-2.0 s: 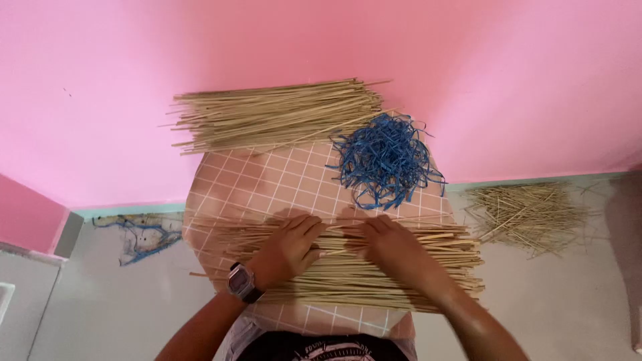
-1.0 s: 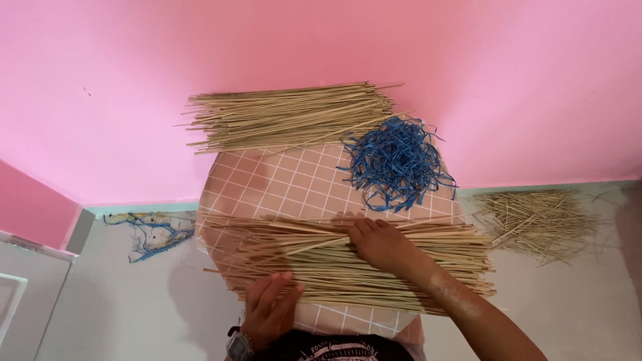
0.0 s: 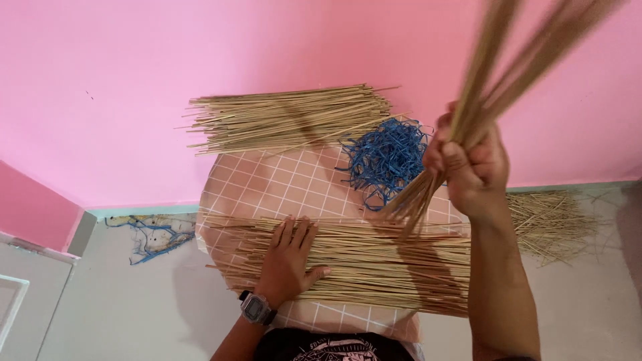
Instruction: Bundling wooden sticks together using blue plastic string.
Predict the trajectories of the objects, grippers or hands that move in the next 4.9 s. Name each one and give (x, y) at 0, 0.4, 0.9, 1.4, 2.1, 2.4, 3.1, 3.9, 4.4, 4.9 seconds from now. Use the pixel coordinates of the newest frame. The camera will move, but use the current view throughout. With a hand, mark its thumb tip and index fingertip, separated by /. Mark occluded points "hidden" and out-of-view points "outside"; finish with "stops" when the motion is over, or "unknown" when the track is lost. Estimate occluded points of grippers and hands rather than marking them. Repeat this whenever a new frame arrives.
bundle of wooden sticks: (463, 135) (419, 158) (388, 172) (332, 207) (332, 210) (332, 211) (328, 217) (331, 214) (329, 215) (330, 221)
left hand: (332, 267)/(314, 222) (332, 266)/(314, 223) (316, 237)/(310, 202) (319, 193)/(322, 197) (320, 192)/(320, 195) (314, 188)/(313, 191) (317, 192)/(315, 189) (322, 191)/(323, 193) (321, 194)/(319, 195) (318, 192)/(320, 199)
right hand: (443, 140)/(451, 108) (388, 193)/(384, 166) (374, 173)/(368, 171) (322, 207)/(321, 210) (323, 210)/(328, 210) (326, 208)/(328, 211) (319, 217)/(323, 217) (330, 210)/(330, 212) (327, 210)/(327, 208) (326, 215)/(329, 213)

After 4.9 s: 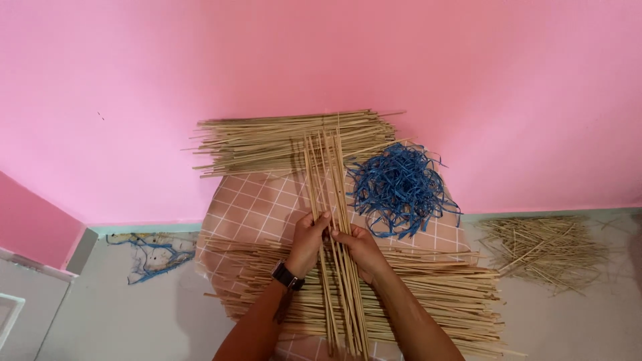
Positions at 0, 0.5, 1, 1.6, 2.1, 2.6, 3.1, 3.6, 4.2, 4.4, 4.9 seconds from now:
left hand: (325, 209)/(326, 216) (321, 207)/(321, 212) (321, 209)/(325, 219) (309, 199)/(319, 210) (316, 205)/(322, 211) (335, 208)/(332, 217) (316, 208)/(318, 212) (317, 202)/(316, 208) (325, 208)/(326, 208) (319, 205)/(321, 211) (329, 208)/(327, 212)
right hand: (332, 233)/(335, 231) (341, 230)/(342, 229) (342, 226)/(341, 229) (321, 246)/(326, 245) (339, 228)/(338, 230) (334, 232)/(334, 229) (337, 225)/(337, 227) (342, 223)/(339, 222) (337, 228)/(336, 225) (343, 224)/(340, 220) (335, 229)/(332, 223)

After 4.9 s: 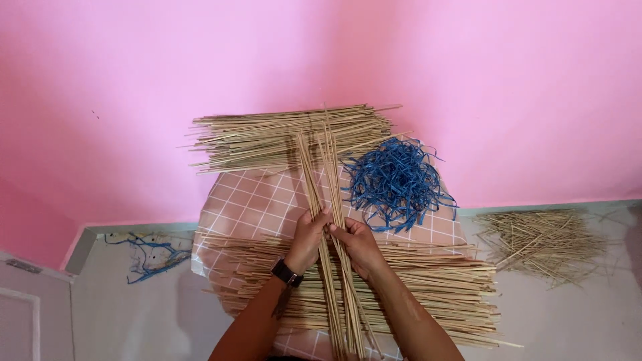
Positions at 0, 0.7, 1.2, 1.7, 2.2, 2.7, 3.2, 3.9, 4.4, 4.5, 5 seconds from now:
left hand: (326, 207)/(324, 211) (322, 204)/(321, 211) (327, 207)/(325, 218) (324, 205)/(323, 213) (330, 207)/(328, 215) (322, 205)/(324, 212) (319, 206)/(322, 215) (313, 203)/(317, 215) (311, 204)/(319, 208) (311, 204)/(322, 213) (329, 207)/(323, 210)

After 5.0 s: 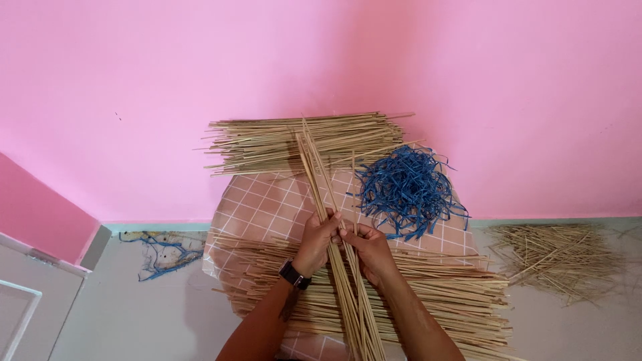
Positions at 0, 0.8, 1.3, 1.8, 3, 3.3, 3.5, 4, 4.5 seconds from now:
left hand: (340, 210)/(334, 213) (322, 205)/(325, 215) (333, 208)/(335, 215) (337, 211)/(336, 213) (341, 212)/(338, 217) (335, 210)/(332, 216) (337, 215)/(331, 215) (339, 219)/(333, 206) (334, 215)/(333, 207)
right hand: (342, 231)/(343, 231) (355, 225)/(352, 225) (345, 228)/(344, 225) (341, 232)/(342, 230) (339, 233)/(343, 236) (347, 224)/(349, 232) (346, 223)/(348, 230) (346, 226)/(345, 233) (356, 227)/(355, 227)

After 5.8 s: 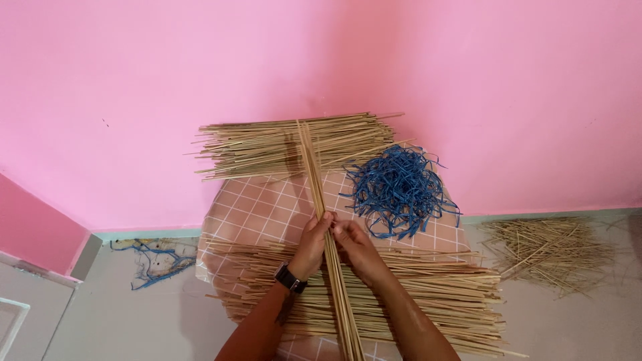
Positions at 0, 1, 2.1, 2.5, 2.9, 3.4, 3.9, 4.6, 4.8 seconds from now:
bundle of wooden sticks: (328, 239) (435, 192) (435, 215) (435, 235) (438, 242) (446, 246) (420, 240) (323, 234) (323, 236)
small bundle of wooden sticks: hidden hidden hidden (338, 253) (344, 247) (354, 242) (309, 183) (280, 168) (279, 170)
left hand: (324, 211)/(332, 219) (308, 207)/(328, 202) (340, 261)/(335, 247) (341, 261)/(338, 254) (341, 254)/(345, 248) (333, 246)/(333, 246) (300, 192)/(310, 191) (276, 170)/(286, 163) (276, 169)/(286, 163)
right hand: (339, 229)/(335, 230) (420, 199)/(410, 213) (418, 234)/(410, 237) (419, 247)/(412, 248) (413, 253)/(406, 248) (420, 258)/(406, 252) (407, 251)/(396, 248) (317, 269)/(330, 229) (312, 256)/(331, 227)

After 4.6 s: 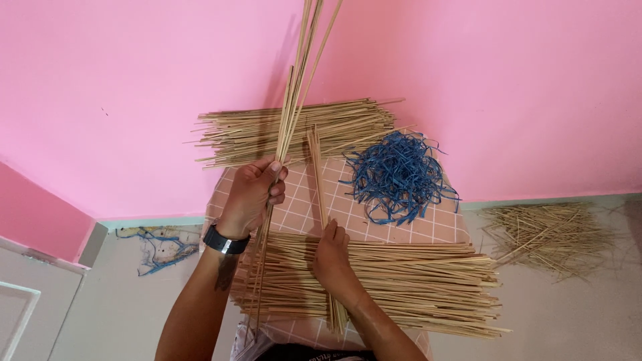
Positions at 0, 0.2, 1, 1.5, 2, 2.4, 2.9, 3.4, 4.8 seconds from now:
small bundle of wooden sticks: (280, 160) (279, 162) (372, 206) (399, 230) (389, 203) (365, 204) (360, 213) (375, 214) (366, 247)
single thin wooden stick: hidden hidden hidden hidden hidden hidden (342, 195) (279, 134) (325, 339)
left hand: (276, 162)/(286, 155) (276, 161)/(286, 155) (374, 204)/(380, 205) (397, 295)/(406, 294) (364, 203)/(368, 211) (357, 198)/(355, 200) (344, 194)/(349, 199) (278, 136)/(281, 134) (319, 238)/(322, 219)
right hand: (319, 261)/(332, 222) (313, 248)/(333, 219) (381, 171)/(359, 176) (392, 230)/(384, 218) (385, 196)/(375, 197) (358, 206)/(357, 208) (356, 209)/(351, 208) (373, 200)/(372, 203) (383, 235)/(365, 245)

